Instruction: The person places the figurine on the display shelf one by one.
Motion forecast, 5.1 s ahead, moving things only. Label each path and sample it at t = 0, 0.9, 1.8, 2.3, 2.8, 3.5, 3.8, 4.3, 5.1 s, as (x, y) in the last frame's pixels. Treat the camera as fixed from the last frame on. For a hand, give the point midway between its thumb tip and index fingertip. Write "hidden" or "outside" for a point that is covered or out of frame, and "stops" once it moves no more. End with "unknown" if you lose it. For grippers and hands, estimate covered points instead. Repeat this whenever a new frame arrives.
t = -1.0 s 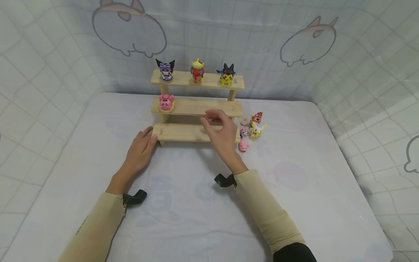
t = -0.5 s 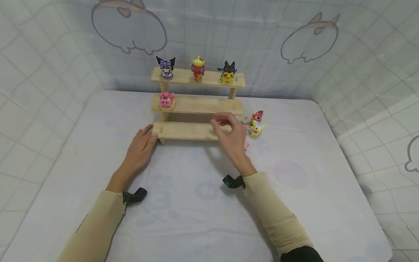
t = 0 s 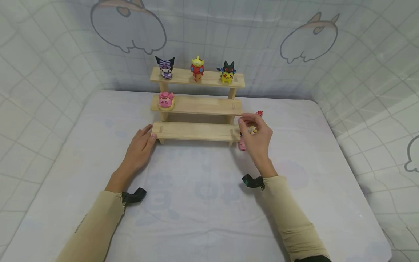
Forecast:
white-hooded yellow Pikachu figurine: (253, 130) (253, 130) (256, 127) (257, 128) (259, 125) (260, 122) (259, 120) (248, 115) (225, 108)
right hand: (237, 117) (261, 119) (252, 128) (251, 129) (254, 126) (256, 122) (253, 120) (242, 115) (217, 107)

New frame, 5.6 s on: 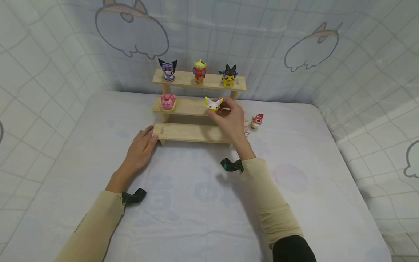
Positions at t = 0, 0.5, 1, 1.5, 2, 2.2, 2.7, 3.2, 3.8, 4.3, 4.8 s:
white-hooded yellow Pikachu figurine: (213, 106) (203, 103) (198, 101) (197, 100) (197, 105) stops
right hand: (205, 105) (197, 103) (191, 101) (190, 102) (199, 109) (204, 112) (216, 112) (249, 114) (257, 120) (253, 124) (253, 126)

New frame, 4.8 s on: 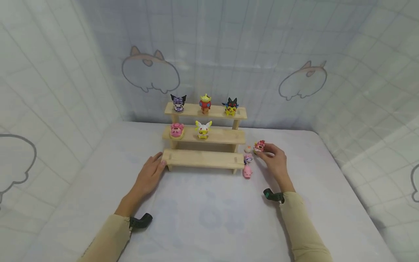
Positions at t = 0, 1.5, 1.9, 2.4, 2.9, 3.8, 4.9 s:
pink bear ice-cream figurine: (259, 147) (260, 148) (260, 148) (263, 146) (265, 141) (254, 134) (232, 132)
right hand: (255, 149) (254, 150) (254, 150) (257, 148) (260, 142) (248, 136) (226, 135)

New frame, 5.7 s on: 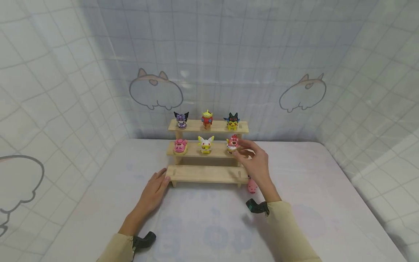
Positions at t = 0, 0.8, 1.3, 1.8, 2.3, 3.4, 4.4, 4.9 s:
right hand: (231, 147) (251, 150) (255, 149) (257, 150) (257, 152) (258, 170) (248, 184) (246, 185)

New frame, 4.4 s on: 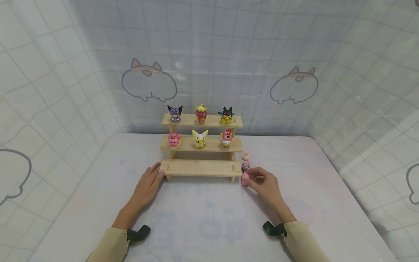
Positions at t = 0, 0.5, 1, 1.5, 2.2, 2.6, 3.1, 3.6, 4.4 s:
small pink pig figurine: (245, 179) (245, 178) (248, 175) (249, 171) (234, 170) (221, 169) (202, 167) (188, 165) (174, 166)
right hand: (241, 178) (240, 178) (242, 176) (242, 172) (228, 171) (214, 170) (194, 168) (180, 166) (165, 167)

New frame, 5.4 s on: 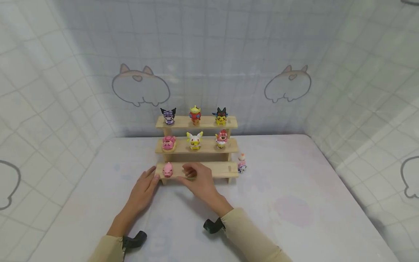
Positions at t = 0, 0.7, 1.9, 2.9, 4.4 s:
right hand: (173, 174) (202, 175) (241, 161) (236, 165) (238, 162)

